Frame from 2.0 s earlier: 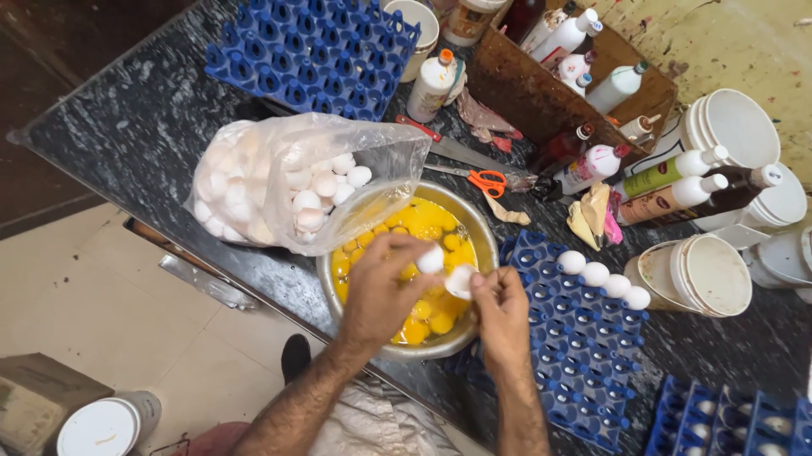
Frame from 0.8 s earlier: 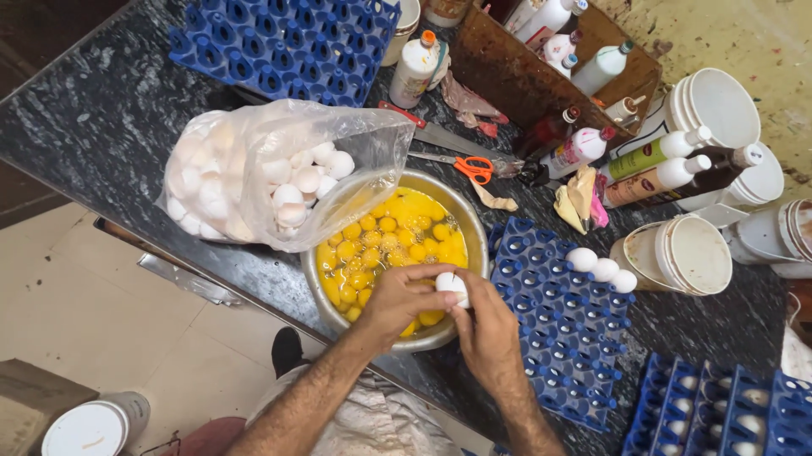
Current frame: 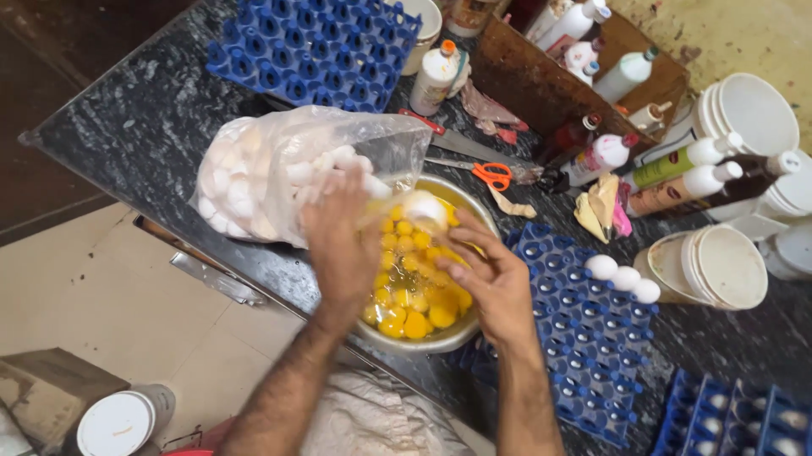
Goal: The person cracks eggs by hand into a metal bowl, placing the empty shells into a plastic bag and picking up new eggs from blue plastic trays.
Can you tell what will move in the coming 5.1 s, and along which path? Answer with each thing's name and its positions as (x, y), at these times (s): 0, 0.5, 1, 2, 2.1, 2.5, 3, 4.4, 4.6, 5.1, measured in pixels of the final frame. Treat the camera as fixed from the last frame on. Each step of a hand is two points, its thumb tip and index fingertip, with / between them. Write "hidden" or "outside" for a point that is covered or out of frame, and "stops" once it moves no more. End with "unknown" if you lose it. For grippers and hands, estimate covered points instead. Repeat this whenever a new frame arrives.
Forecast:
white egg: (601, 267) (608, 258) (466, 305) (457, 276) (459, 280) hidden hidden hidden hidden hidden
white egg: (625, 279) (625, 279) (625, 279) (625, 279) (625, 279) (625, 279) (621, 273) (475, 281) (468, 286) hidden
left hand: (377, 222)/(367, 179) (428, 270)/(425, 241) (466, 309)/(475, 292) (445, 290)/(446, 258) (446, 293)/(447, 261) (325, 215)/(313, 160) (447, 296)/(447, 271) (459, 295)/(461, 260) (446, 290)/(451, 257) (342, 227)/(315, 172)
right hand: (461, 265)/(469, 234) (586, 276)/(587, 258) (461, 320)/(474, 289) (475, 291)/(492, 279) (475, 289)/(487, 285) (468, 264)/(465, 224) (620, 290)/(608, 264) (486, 302)/(493, 269) (482, 307)/(490, 277) (492, 273)/(497, 252)

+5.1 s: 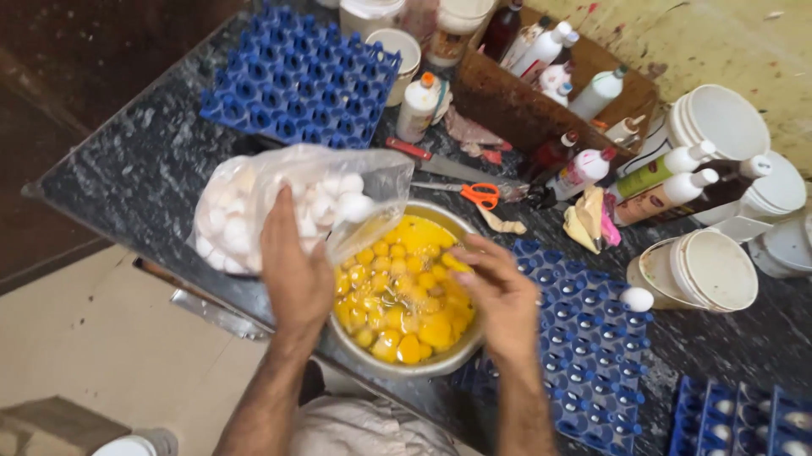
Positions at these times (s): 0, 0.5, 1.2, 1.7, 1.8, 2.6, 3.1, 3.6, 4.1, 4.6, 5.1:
blue plastic egg tray: (574, 342) (574, 342) (574, 342) (574, 342) (574, 342) (574, 342) (545, 330) (564, 222) (307, 19) (258, 60) (258, 60)
white egg: (637, 299) (627, 284) (450, 306) (455, 276) (431, 281) hidden hidden hidden hidden hidden hidden
left hand: (320, 239)/(288, 187) (434, 299)/(428, 270) (452, 311)/(462, 292) (431, 292)/(431, 257) (424, 290)/(423, 258) (300, 236)/(281, 187) (356, 269)/(357, 250) (271, 286)/(270, 269) (221, 280)/(215, 276) (225, 283)/(218, 274) (339, 277)/(340, 260)
right hand: (472, 276)/(475, 255) (619, 285)/(633, 278) (453, 320)/(461, 285) (473, 297)/(488, 262) (455, 306)/(469, 274) (403, 284)/(412, 244) (602, 371)/(620, 386) (638, 266)/(653, 274) (397, 57)/(422, 72) (427, 103)/(440, 101) (538, 371)/(576, 367)

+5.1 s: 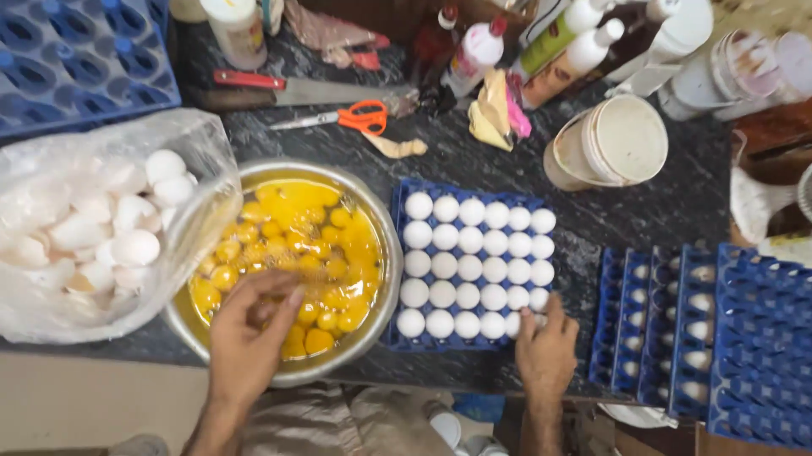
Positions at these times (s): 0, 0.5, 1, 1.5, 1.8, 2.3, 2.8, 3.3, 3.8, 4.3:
white egg: (539, 323) (563, 328) (405, 308) (397, 287) (396, 292) hidden hidden hidden hidden hidden
white egg: (515, 324) (515, 324) (515, 324) (515, 324) (515, 324) (515, 324) (550, 329) (399, 318) (382, 299) (339, 283)
left hand: (295, 300)/(290, 281) (372, 311)/(370, 292) (397, 321)/(406, 291) (377, 308)/(370, 271) (375, 316)/(371, 284) (220, 280)/(175, 229) (372, 309)/(368, 278) (402, 313)/(409, 292) (390, 306)/(385, 270) (315, 288)/(298, 263)
right hand: (526, 312)/(561, 296) (548, 337)/(561, 318) (400, 325)/(406, 287) (407, 313)/(408, 272) (412, 297)/(422, 280) (394, 290)/(396, 240) (547, 323)/(568, 302) (398, 333)/(407, 294) (400, 313)/(400, 274) (394, 290)/(393, 276)

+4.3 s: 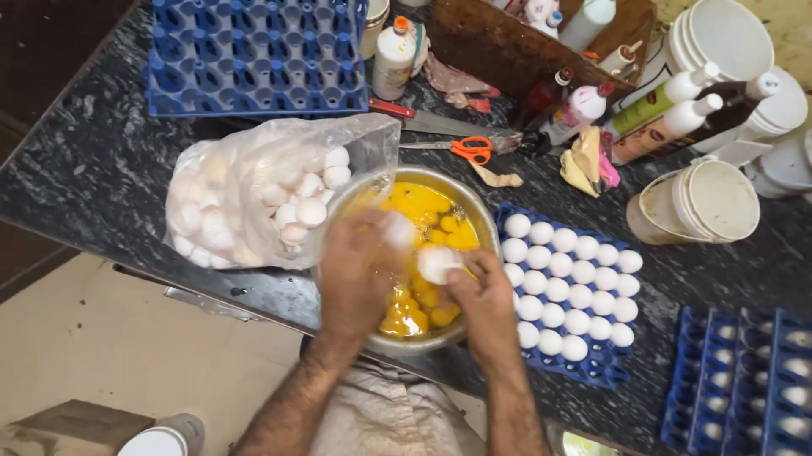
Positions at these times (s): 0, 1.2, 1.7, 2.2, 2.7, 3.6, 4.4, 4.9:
white egg: (574, 347) (458, 301) (451, 276) (448, 265) hidden hidden hidden hidden
white egg: (549, 342) (549, 342) (549, 342) (549, 342) (542, 332) (456, 288) (441, 258) hidden
white egg: (527, 334) (527, 334) (527, 334) (527, 334) (527, 334) hidden hidden (514, 324)
left hand: (391, 254)/(383, 227) (459, 304)/(467, 281) (446, 283)/(454, 257) (435, 277)/(431, 244) (332, 238)/(329, 204) (454, 294)/(464, 271) (413, 262)/(402, 227) (404, 271)/(395, 227)
right hand: (456, 273)/(455, 262) (455, 317)/(468, 279) (444, 294)/(455, 256) (479, 271)/(489, 266) (541, 293)/(558, 279) (454, 304)/(464, 267) (474, 276)/(476, 274) (511, 321)/(534, 303)

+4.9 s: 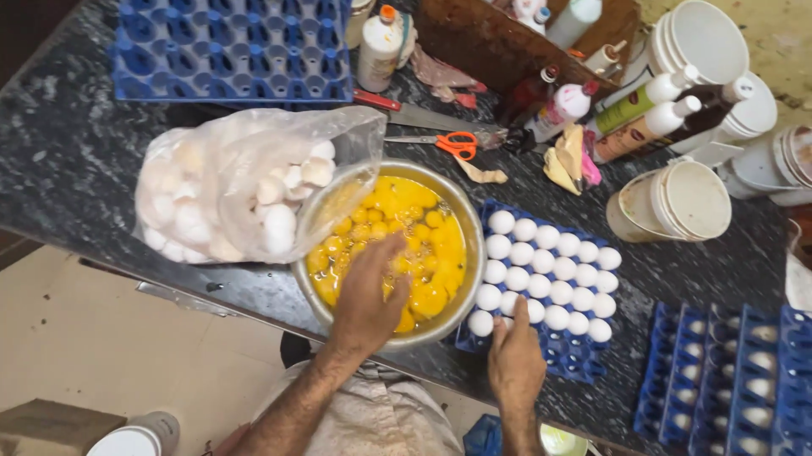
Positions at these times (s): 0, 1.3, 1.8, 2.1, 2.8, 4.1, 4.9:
white egg: (504, 328) (441, 276) (451, 271) (442, 269) hidden hidden hidden
white egg: (481, 323) hidden hidden hidden (495, 327) (460, 274) hidden
left hand: (394, 273)/(385, 227) (435, 283)/(439, 255) (434, 286)/(429, 255) (417, 287)/(421, 259) (436, 294)/(437, 262) (439, 290)/(441, 256) (374, 266)/(377, 243)
right hand: (500, 324)/(524, 307) (440, 291)/(452, 254) (461, 289)/(477, 256) (482, 265)/(475, 271) (491, 330)/(515, 303) (468, 292)/(478, 262) (594, 325)/(627, 325)

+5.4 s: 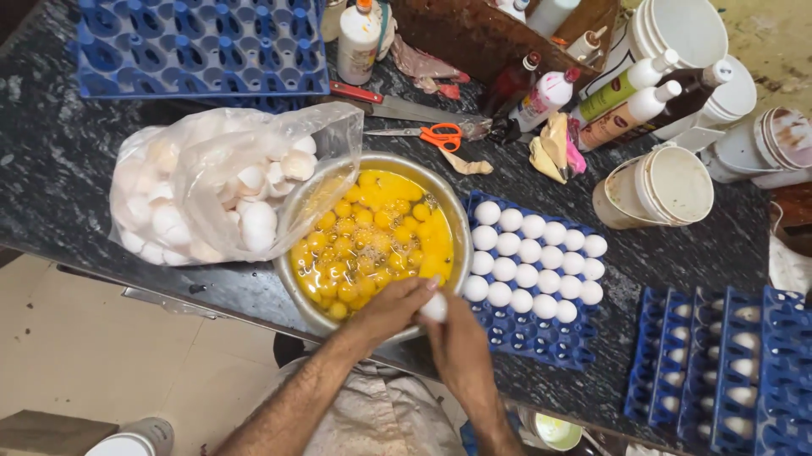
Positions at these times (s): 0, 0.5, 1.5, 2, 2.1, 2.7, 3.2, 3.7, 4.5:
clear plastic bag of eggshells: (231, 185) (231, 185) (231, 185) (231, 185) (231, 185) (231, 185) (231, 185) (231, 185) (175, 166)
white egg: (434, 307) (416, 282) hidden hidden hidden hidden hidden hidden hidden
white egg: (566, 312) (566, 312) (558, 312) (425, 309) (430, 293) (419, 268) (258, 217) hidden hidden
left hand: (433, 291)/(442, 292) (416, 290)/(412, 253) (399, 283)/(408, 267) (428, 291)/(438, 285) (427, 298)/(437, 272) (404, 277)/(400, 243) (292, 228)/(265, 202) (269, 225)/(262, 204) (123, 212)/(40, 140)
right hand: (434, 320)/(450, 292) (433, 299)/(441, 263) (562, 307)/(576, 292) (422, 314)/(433, 286) (425, 308)/(433, 275) (437, 283)/(454, 260) (369, 224)/(364, 203) (402, 205)/(403, 189) (254, 81)/(180, 19)

